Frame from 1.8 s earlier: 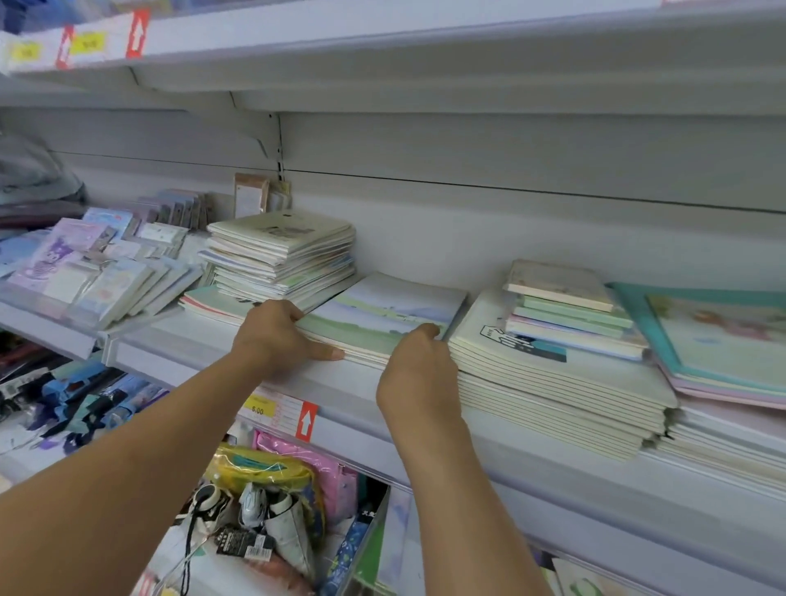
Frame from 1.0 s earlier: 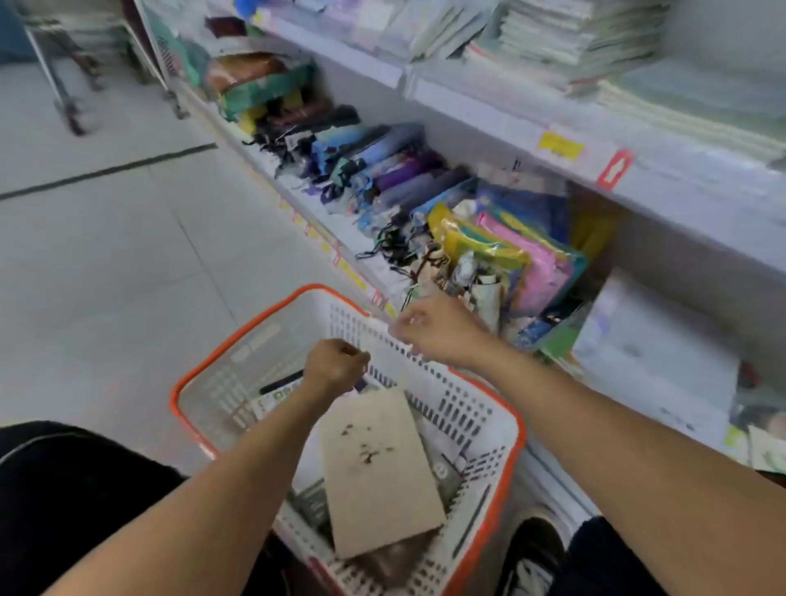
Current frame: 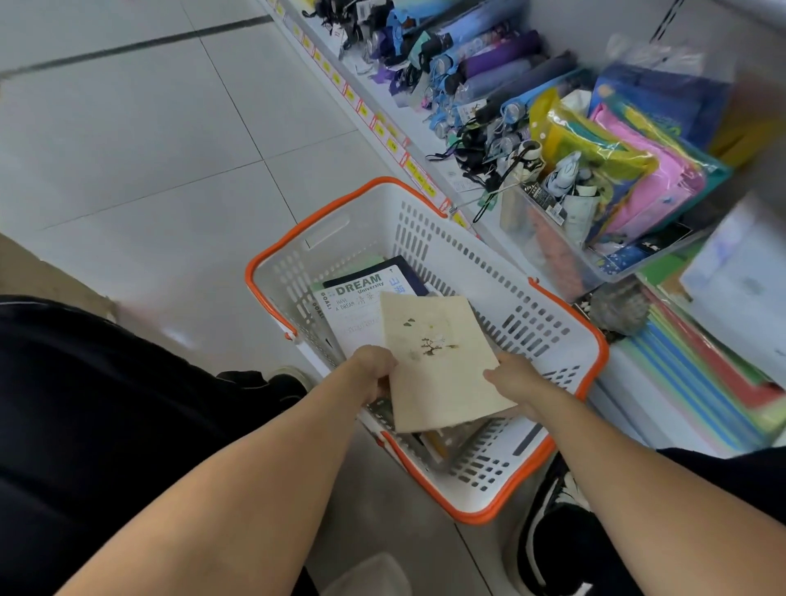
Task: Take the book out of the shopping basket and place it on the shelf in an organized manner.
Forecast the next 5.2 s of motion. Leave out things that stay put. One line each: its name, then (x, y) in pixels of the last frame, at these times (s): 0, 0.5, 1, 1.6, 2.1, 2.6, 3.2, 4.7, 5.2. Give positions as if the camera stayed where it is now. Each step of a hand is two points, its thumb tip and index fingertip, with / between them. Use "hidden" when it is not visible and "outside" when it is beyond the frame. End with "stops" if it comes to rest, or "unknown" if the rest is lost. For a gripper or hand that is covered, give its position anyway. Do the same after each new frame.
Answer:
cream notebook with small drawing: (442, 360) (376, 270) (348, 254) (403, 238) outside outside outside hidden hidden
white and green DREAM notebook: (362, 324) (362, 324) (391, 342) (464, 288) (605, 78) outside hidden hidden hidden
Passcare illustrated notebook: (452, 439) (452, 439) (452, 439) (452, 439) (452, 439) (452, 439) (452, 439) (452, 439) (427, 358)
left hand: (390, 368)/(400, 364) (364, 298)/(355, 284) (345, 287)/(340, 276) (381, 247)/(378, 247) outside outside outside (413, 304)/(405, 308) unknown
right hand: (486, 372)/(476, 358) (476, 314)/(466, 337) (425, 367)/(444, 356) (499, 271)/(503, 256) outside outside outside (447, 329)/(459, 330) (452, 383)/(486, 358)

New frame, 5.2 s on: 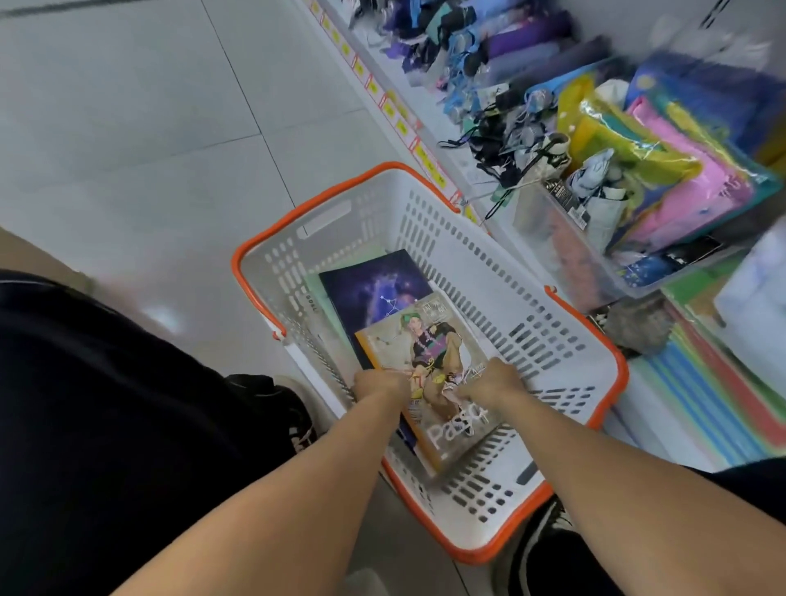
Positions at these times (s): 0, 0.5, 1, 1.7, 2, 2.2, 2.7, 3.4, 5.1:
Passcare illustrated notebook: (432, 375) (427, 358) (373, 265) (390, 279) (407, 272) (466, 199) hidden hidden hidden
dark purple starry notebook: (375, 297) (375, 297) (406, 346) (412, 347) (467, 290) (543, 206) outside hidden hidden
right hand: (452, 393)/(490, 367) (463, 356)/(464, 338) (450, 345)/(457, 360) (434, 350)/(442, 342) (487, 325)/(488, 305) (565, 265)/(565, 238) unknown

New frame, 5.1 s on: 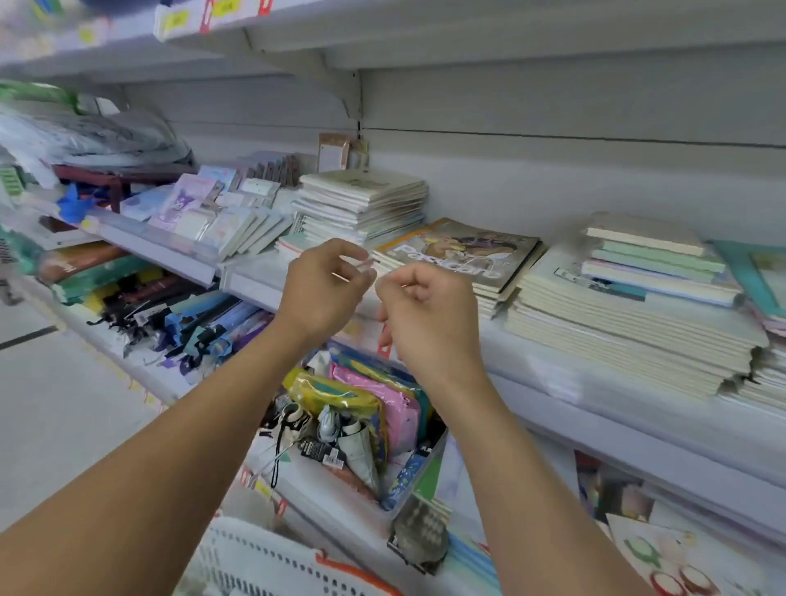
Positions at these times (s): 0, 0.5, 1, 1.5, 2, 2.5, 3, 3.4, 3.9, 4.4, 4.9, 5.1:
white and red DREAM notebook: hidden outside outside outside (218, 574) (139, 556) (284, 281) (441, 241) (461, 246) (474, 242) (470, 244) (452, 262)
light green notebook: outside outside outside outside outside outside (226, 448) hidden hidden hidden hidden hidden
left hand: (369, 270)/(366, 258) outside outside outside outside (55, 586)/(89, 558) (230, 331)/(236, 288) (357, 238)/(359, 240) (384, 280)/(368, 268) (417, 279)/(433, 275) (390, 258)/(405, 252) (294, 350)/(300, 347)
right hand: (383, 286)/(372, 290) outside outside outside (282, 572)/(272, 559) (239, 542)/(233, 511) (373, 315)/(367, 277) (457, 270)/(460, 243) (444, 302)/(446, 282) (435, 284)/(436, 280) (434, 273)/(452, 267) (321, 335)/(321, 341)

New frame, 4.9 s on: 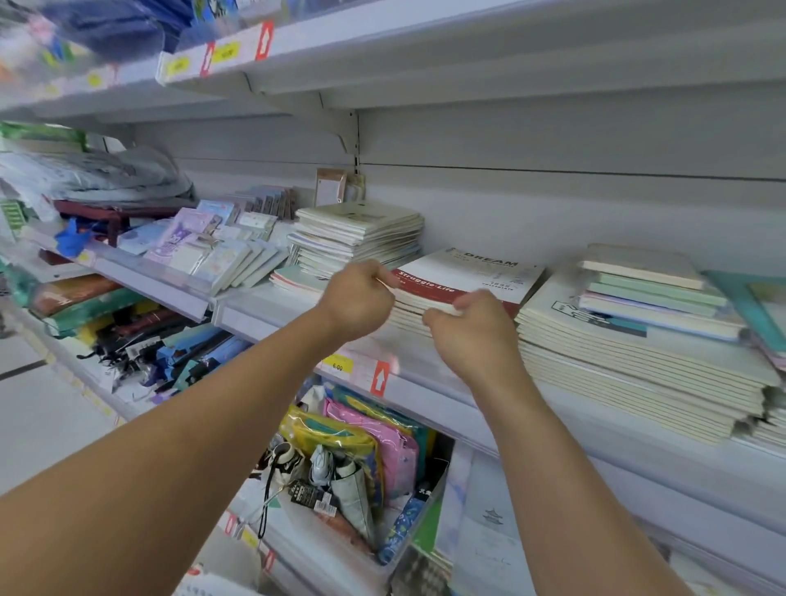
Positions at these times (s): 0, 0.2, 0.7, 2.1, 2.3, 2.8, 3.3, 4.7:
white and red DREAM notebook: (464, 279) (446, 298) (446, 298) (446, 298) (446, 298) (446, 298) (446, 298) hidden
white and green DREAM notebook: outside outside outside outside outside outside (96, 471) (470, 273)
left hand: (384, 292)/(398, 287) (283, 391)/(289, 386) outside outside outside outside (22, 465)/(88, 437) (400, 292)/(376, 273)
right hand: (428, 308)/(446, 302) (310, 376)/(309, 382) outside outside outside outside (237, 484)/(256, 443) (450, 299)/(444, 296)

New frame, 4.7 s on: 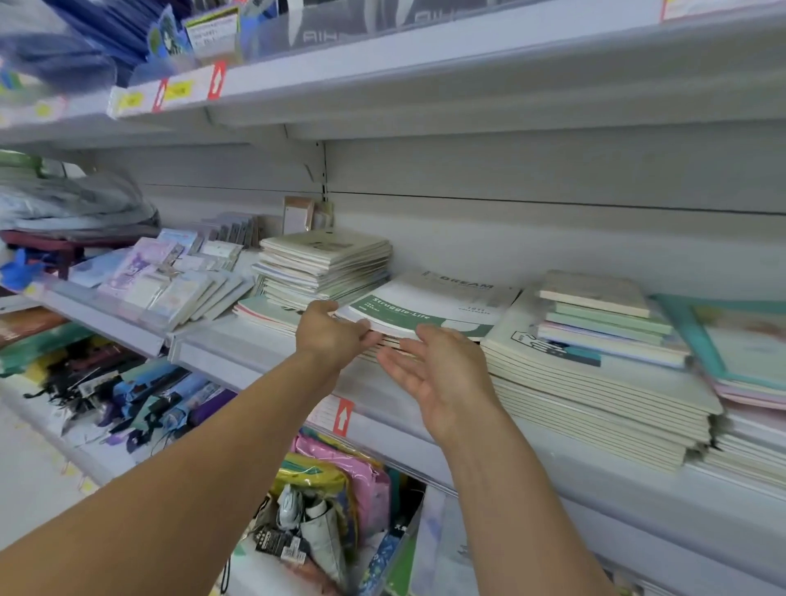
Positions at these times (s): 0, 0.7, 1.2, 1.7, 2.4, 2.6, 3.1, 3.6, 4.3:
white notebook with mountain picture: outside outside outside outside outside outside (146, 580) (134, 533) (124, 362)
left hand: (364, 324)/(339, 305) (229, 463)/(219, 473) unknown
right hand: (411, 333)/(405, 330) (259, 432)/(246, 453) outside outside outside outside (229, 572)/(218, 550) (239, 465)/(213, 447) (257, 406)/(236, 387)

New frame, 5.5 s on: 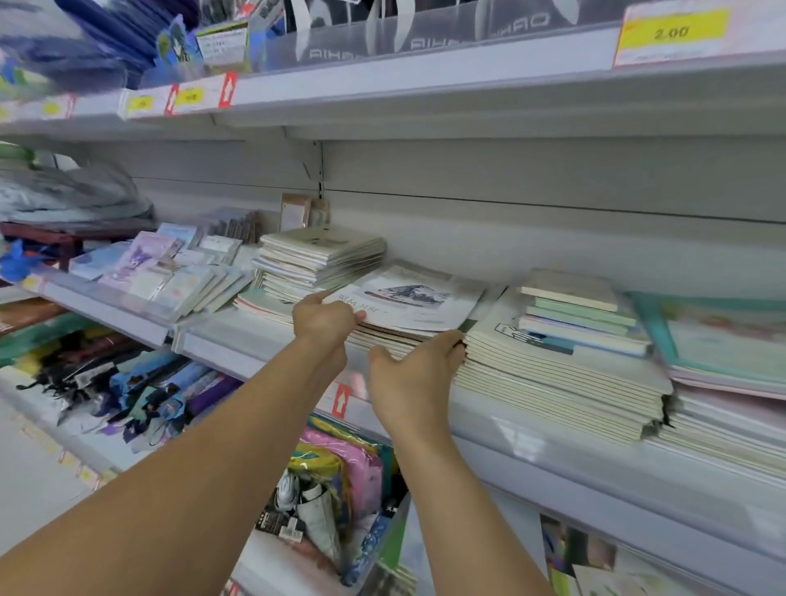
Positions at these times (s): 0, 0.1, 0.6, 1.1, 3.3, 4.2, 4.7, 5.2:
white notebook with mountain picture: (411, 295) (409, 293) (413, 292) (414, 292) hidden hidden hidden (384, 300)
white notebook with mountain picture: hidden hidden hidden hidden outside outside outside (40, 458)
yellow notebook: outside outside outside outside outside outside outside (199, 400)
left hand: (349, 317)/(334, 296) (356, 312)/(338, 290) (348, 299)/(338, 287) (346, 286)/(340, 279) outside outside outside (47, 466)/(59, 456)
right hand: (381, 343)/(461, 329) (378, 341)/(458, 321) (383, 323)/(474, 314) (386, 319)/(468, 309) outside outside outside (270, 428)/(259, 398)

